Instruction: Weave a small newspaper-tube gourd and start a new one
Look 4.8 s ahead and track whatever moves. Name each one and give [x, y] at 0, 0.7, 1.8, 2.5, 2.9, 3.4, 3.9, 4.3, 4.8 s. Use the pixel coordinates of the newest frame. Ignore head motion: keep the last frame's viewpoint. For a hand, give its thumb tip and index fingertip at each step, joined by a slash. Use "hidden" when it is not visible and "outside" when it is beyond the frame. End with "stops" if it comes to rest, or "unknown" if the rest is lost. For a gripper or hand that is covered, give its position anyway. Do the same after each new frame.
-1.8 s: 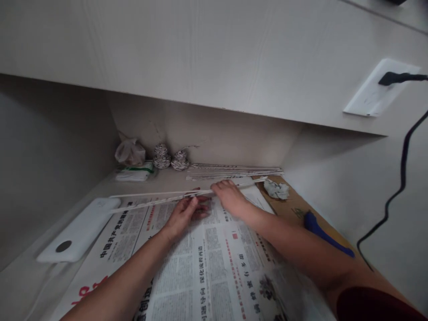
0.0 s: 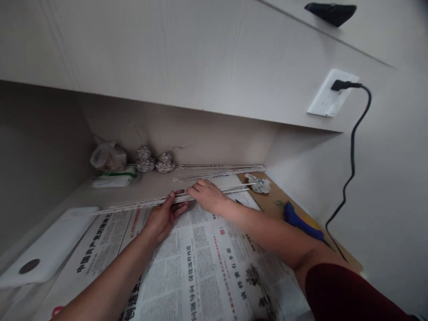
bunch of rolled newspaper tubes: [175, 198] [172, 199] [167, 200] [167, 200] [167, 201] [168, 199] [171, 198] [197, 198] [242, 180]
left hand: [175, 194]/[182, 191] [171, 191]/[179, 189] [171, 192]/[181, 191] [172, 192]/[181, 192] [173, 192]/[181, 192] [173, 192]/[181, 191] [169, 192]/[178, 191] [183, 199]/[192, 198] [197, 215]/[202, 208]
right hand: [194, 194]/[190, 194] [186, 194]/[181, 196] [223, 169]/[221, 170] [222, 175]/[223, 170] unknown

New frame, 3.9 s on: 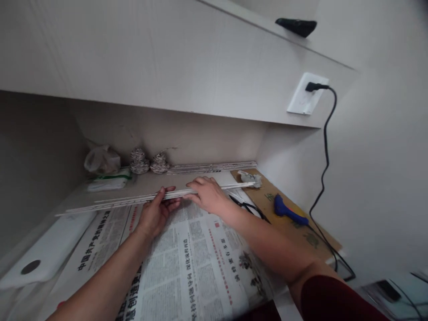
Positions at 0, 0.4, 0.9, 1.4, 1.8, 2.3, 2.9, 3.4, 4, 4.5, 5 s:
bunch of rolled newspaper tubes: [167, 195] [192, 194] [234, 176] [181, 200] [183, 211] [193, 223] [194, 210] [202, 217] [206, 221] [203, 218] [209, 202]
left hand: [165, 190]/[173, 189] [178, 196]/[187, 195] [192, 209]/[197, 203] [178, 193]/[184, 193] [177, 196]/[182, 197] [185, 203]/[188, 204] [182, 198]/[187, 199] [205, 227]/[211, 216] [202, 227]/[211, 216] [205, 231]/[211, 213] [203, 222]/[200, 198]
right hand: [186, 195]/[188, 188] [225, 189]/[221, 188] [258, 179]/[255, 179] [203, 206]/[200, 205] [197, 209]/[194, 214] [184, 230]/[180, 203] [194, 214]/[192, 193] [206, 196]/[201, 204] [206, 192]/[201, 200] [216, 183]/[215, 192] [226, 178]/[226, 183]

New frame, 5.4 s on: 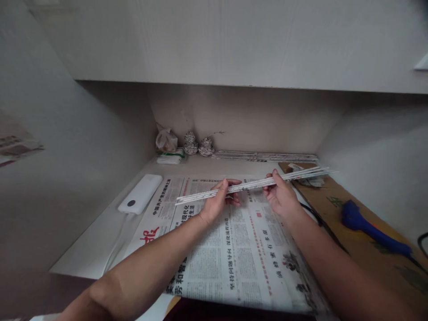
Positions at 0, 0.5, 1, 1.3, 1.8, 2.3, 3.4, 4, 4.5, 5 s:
bunch of rolled newspaper tubes: [253, 185] [268, 177] [276, 178] [279, 178] [282, 179] [284, 176] [252, 206] [251, 203] [233, 190] [232, 189]
left hand: [226, 180]/[240, 183] [175, 159]/[198, 159] [186, 158]/[209, 162] [190, 160]/[212, 164] [192, 161]/[214, 166] [192, 161]/[215, 166] [246, 219]/[269, 214] [247, 215]/[260, 211] [235, 183]/[237, 184] [239, 187]/[241, 187]
right hand: [272, 168]/[270, 175] [282, 165]/[278, 172] [280, 166]/[274, 173] [274, 168]/[267, 174] [272, 168]/[266, 175] [274, 167]/[268, 174] [247, 186]/[247, 198] [248, 187]/[247, 195] [229, 220]/[229, 223] [226, 225]/[229, 229]

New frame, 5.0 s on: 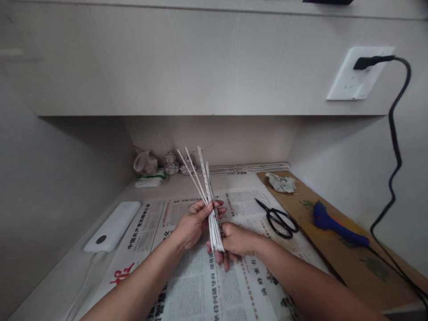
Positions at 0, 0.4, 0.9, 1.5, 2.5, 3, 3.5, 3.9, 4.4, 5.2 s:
bunch of rolled newspaper tubes: [210, 207] [209, 208] [208, 210] [204, 212] [203, 215] [201, 213] [207, 207] stops
left hand: [215, 204]/[218, 204] [214, 204]/[215, 201] [212, 203]/[212, 196] [214, 204]/[209, 200] [205, 198]/[215, 199] [205, 196]/[213, 200] [220, 209]/[219, 211] [218, 208]/[215, 203] [214, 210]/[219, 201] [216, 209]/[215, 213]
right hand: [206, 247]/[211, 251] [206, 248]/[210, 252] [207, 255]/[210, 258] [205, 259]/[207, 266] [206, 265]/[205, 272] [203, 260]/[201, 272] [204, 248]/[204, 259] [203, 251]/[203, 262] [204, 248]/[203, 258] [203, 251]/[198, 243]

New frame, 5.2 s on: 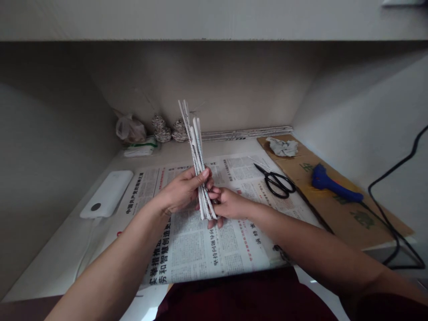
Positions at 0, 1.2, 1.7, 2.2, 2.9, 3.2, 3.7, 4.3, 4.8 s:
bunch of rolled newspaper tubes: [200, 169] [186, 163] [183, 162] [184, 163] [187, 162] [187, 162] [185, 162] [189, 156] [191, 157]
left hand: [213, 172]/[212, 178] [194, 159]/[196, 164] [192, 158]/[194, 164] [193, 159]/[196, 164] [204, 167]/[204, 173] [211, 173]/[207, 177] [201, 161]/[199, 173] [208, 168]/[205, 171] [206, 166]/[207, 169]
right hand: [201, 212]/[195, 205] [201, 205]/[206, 207] [200, 207]/[202, 204] [202, 200]/[204, 203] [200, 203]/[201, 205] [199, 203]/[200, 210] [201, 201]/[200, 213] [202, 195]/[202, 204] [203, 194]/[201, 205]

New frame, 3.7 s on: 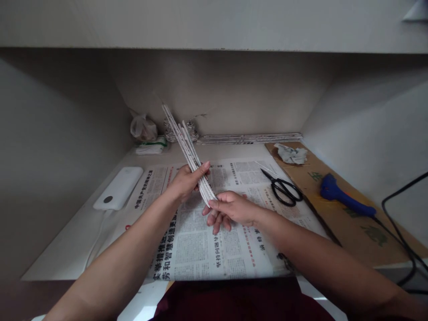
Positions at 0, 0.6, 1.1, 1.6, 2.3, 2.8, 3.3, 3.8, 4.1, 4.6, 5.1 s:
bunch of rolled newspaper tubes: [194, 162] [199, 157] [200, 158] [200, 162] [198, 160] [198, 162] [201, 161] stops
left hand: [210, 163]/[207, 175] [217, 170]/[213, 172] [214, 168]/[215, 171] [216, 168]/[211, 176] [215, 169]/[210, 177] [214, 168]/[210, 175] [214, 169]/[217, 172] [209, 162]/[214, 166] [207, 160]/[213, 167] [204, 162]/[211, 167] [211, 168]/[212, 168]
right hand: [207, 201]/[206, 213] [209, 196]/[207, 205] [209, 195]/[206, 206] [208, 199]/[207, 210] [209, 199]/[211, 208] [214, 186]/[213, 193] [212, 192]/[217, 196] [213, 189]/[218, 193] stops

